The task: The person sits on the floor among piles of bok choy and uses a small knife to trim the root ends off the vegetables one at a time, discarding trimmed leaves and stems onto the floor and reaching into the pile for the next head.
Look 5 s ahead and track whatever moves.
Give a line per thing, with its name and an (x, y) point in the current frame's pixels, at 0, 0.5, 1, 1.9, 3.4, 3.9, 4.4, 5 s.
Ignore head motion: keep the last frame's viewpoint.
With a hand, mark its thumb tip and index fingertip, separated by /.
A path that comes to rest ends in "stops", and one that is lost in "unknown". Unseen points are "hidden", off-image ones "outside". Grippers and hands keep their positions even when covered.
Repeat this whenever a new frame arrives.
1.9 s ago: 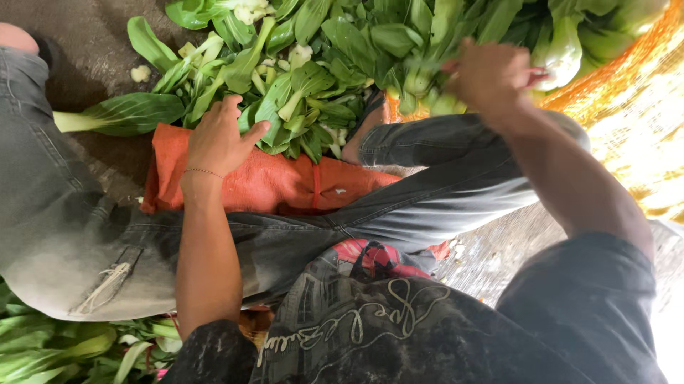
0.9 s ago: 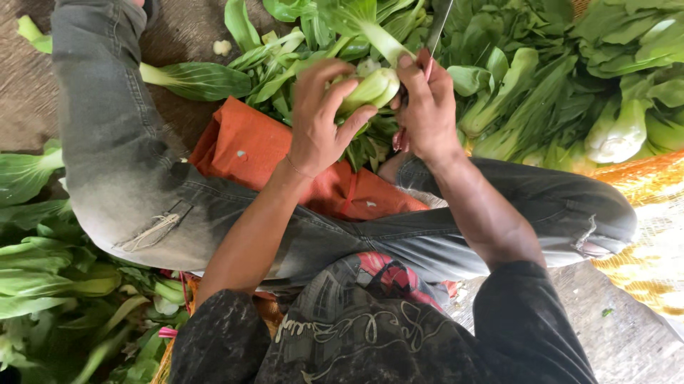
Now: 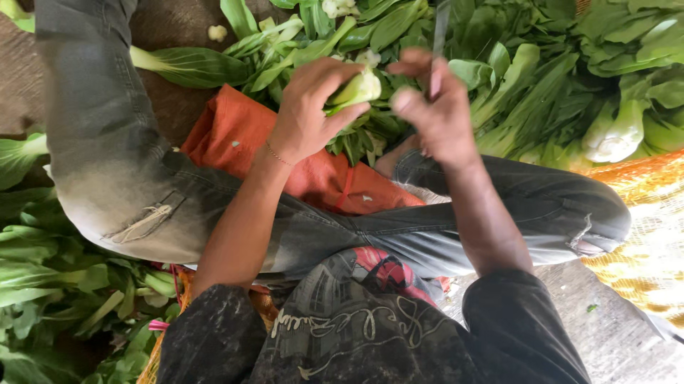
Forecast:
small knife with red handle: (437, 62) (445, 69) (377, 131) (411, 99) (525, 6) (458, 130) (457, 105) (391, 63)
small bok choy head: (353, 94) (330, 109) (346, 123) (346, 154) hidden hidden hidden hidden
left hand: (362, 107)/(358, 71) (343, 115)/(345, 90) (348, 135)/(362, 121) (348, 168)/(362, 152) (305, 93)/(284, 80) (308, 109)/(291, 90) (325, 113)/(311, 83) (356, 95)/(330, 50)
right hand: (413, 84)/(421, 53) (413, 102)/(427, 96) (373, 145)/(393, 123) (409, 109)/(420, 115) (514, 32)/(535, 27) (454, 139)/(451, 110) (457, 121)/(458, 95) (384, 89)/(395, 65)

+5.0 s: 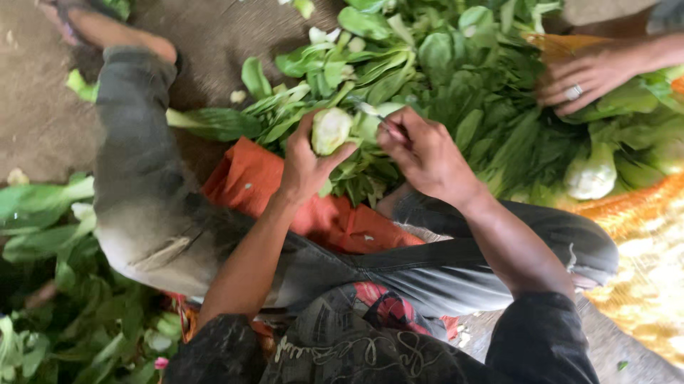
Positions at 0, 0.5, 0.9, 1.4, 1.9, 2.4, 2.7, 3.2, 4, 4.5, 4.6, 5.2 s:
small knife with red handle: (382, 121) (354, 153) (350, 157) (425, 97) (358, 168) (361, 165) (405, 114) (389, 142) (503, 19) outside outside (487, 135)
round bok choy head: (331, 132) (338, 131) (338, 135) (357, 162) (342, 150) (341, 156) (339, 183) (358, 166) (385, 204) hidden hidden hidden
left hand: (355, 147)/(332, 112) (359, 147)/(332, 110) (357, 148)/(328, 118) (376, 167)/(349, 141) (360, 158)/(332, 131) (358, 158)/(332, 137) (368, 173)/(331, 154) (360, 167)/(370, 132) (339, 111)/(289, 95) (277, 86)/(238, 84) (282, 88)/(245, 85) (286, 108)/(262, 98)
right hand: (376, 140)/(384, 122) (354, 161)/(374, 138) (349, 169)/(370, 143) (422, 106)/(442, 104) (360, 180)/(382, 161) (361, 178)/(383, 159) (403, 118)/(423, 122) (366, 178)/(362, 126) (388, 204)/(393, 175) outside outside (477, 144)/(485, 137)

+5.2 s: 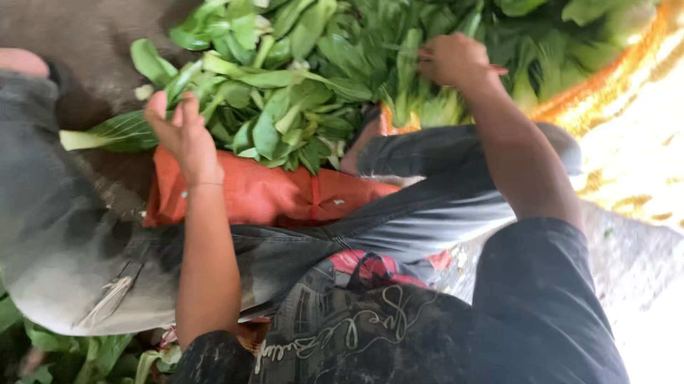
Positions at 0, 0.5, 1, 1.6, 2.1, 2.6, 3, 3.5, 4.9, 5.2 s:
small knife with red handle: (425, 53) (390, 116) (345, 77) (336, 100) (326, 98) (319, 103) (347, 54) (305, 133) (308, 149) (315, 117)
slender bok choy head: hidden hidden (325, 112) (315, 123) (287, 105) (298, 125) (271, 126) (283, 131) (289, 147) (286, 151)
left hand: (188, 91)/(159, 87) (229, 96)/(211, 84) (320, 150)/(293, 96) (314, 143)/(278, 124) (302, 113)/(235, 87) (318, 152)/(287, 108) (290, 131)/(271, 103) (312, 143)/(291, 118) (309, 152)/(289, 140) (304, 150)/(281, 143)
right hand: (417, 67)/(425, 56) (384, 131)/(383, 104) (334, 90)/(331, 101) (321, 117)/(327, 113) (318, 99)/(308, 103) (315, 122)/(321, 125) (335, 90)/(351, 87) (293, 145)/(322, 130) (297, 162)/(335, 145) (312, 130)/(344, 123)

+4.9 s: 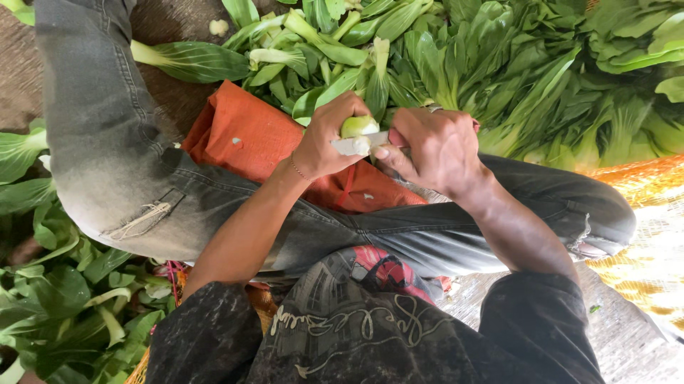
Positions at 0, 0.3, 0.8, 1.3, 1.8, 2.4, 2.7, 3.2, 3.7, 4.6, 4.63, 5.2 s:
small knife with red handle: (385, 139) (397, 110) (386, 120) (397, 16) outside (490, 105) (443, 78) (417, 67) (381, 52) (409, 35) (405, 35) (395, 44)
slender bok choy head: (359, 130) (357, 134) (366, 129) (403, 158) hidden hidden hidden hidden hidden hidden hidden hidden
leafy bok choy head: hidden hidden hidden hidden hidden hidden hidden hidden (362, 89) (355, 97) (352, 95) (335, 130)
left hand: (375, 142)/(362, 123) (373, 138)/(357, 124) (394, 145)/(381, 75) (350, 138)/(336, 114) (342, 133)/(329, 119) (339, 153)/(322, 134) (335, 151)/(315, 138) (348, 126)/(339, 94) (371, 114)/(337, 32) (361, 110)/(343, 34) (361, 110)/(340, 33) (346, 117)/(368, 93)
right hand: (372, 148)/(409, 143) (391, 122)/(421, 126) (372, 139)/(375, 101) (394, 130)/(404, 117) outside (473, 114)/(479, 101) (443, 66)/(470, 31) (428, 73)/(472, 16) (383, 65)/(366, 57) (378, 49)/(372, 27) (377, 51)/(371, 30) (395, 74)/(378, 71)

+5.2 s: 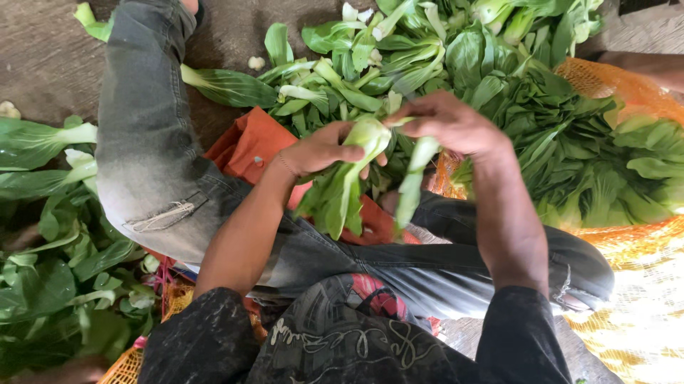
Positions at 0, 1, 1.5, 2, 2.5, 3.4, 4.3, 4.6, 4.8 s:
small knife with red handle: (411, 101) (371, 145) (423, 105) (400, 117) (407, 116) (386, 125) (484, 205) (494, 141) (489, 124)
leafy bok choy head: (351, 165) (357, 125) (367, 159) (367, 149) (363, 134) (354, 161) hidden hidden hidden
large bok choy head: hidden hidden hidden hidden hidden hidden hidden (475, 153) (451, 136)
left hand: (362, 155)/(383, 138) (373, 155)/(363, 105) (379, 173)/(372, 128) (361, 134)/(369, 106) (350, 108)/(361, 103) (353, 122)/(373, 128) (354, 133)/(335, 103) (361, 138)/(349, 108) (392, 176)/(386, 116)
right hand: (409, 126)/(393, 121) (375, 148)/(398, 127) (429, 109)/(447, 103) (383, 141)/(383, 117) (387, 125)/(384, 119) (366, 139)/(374, 115) (489, 202)/(471, 195) (481, 176)/(500, 152) (450, 164)/(469, 126)

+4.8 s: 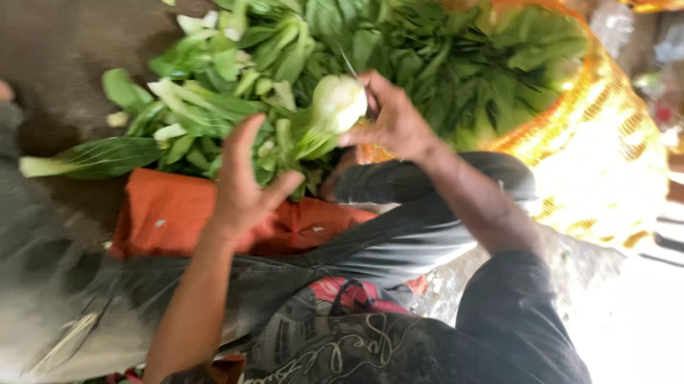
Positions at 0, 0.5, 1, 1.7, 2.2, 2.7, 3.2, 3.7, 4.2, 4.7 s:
small knife with red handle: (360, 85) (308, 114) (277, 158) (271, 163) (280, 170) (326, 110) (332, 93) (363, 117) (375, 105) (344, 125)
large bok choy head: (331, 112) (250, 146) (249, 141) (250, 147) (258, 157) (271, 161) (300, 185) (305, 186) hidden hidden
left hand: (297, 175)/(257, 122) (277, 160)/(227, 114) (278, 158)/(223, 119) (283, 167)/(231, 127) (288, 173)/(240, 135) (297, 179)/(260, 139) (286, 141)/(286, 149) (302, 159)/(299, 156) outside (135, 119)/(139, 115)
right hand: (342, 141)/(345, 94) (312, 139)/(316, 120) (284, 164)/(299, 140) (280, 172)/(293, 143) (290, 179)/(303, 154) (338, 115)/(352, 104) (337, 90)/(338, 99) (370, 106)/(357, 120) (381, 104)/(368, 111) (340, 121)/(342, 122)

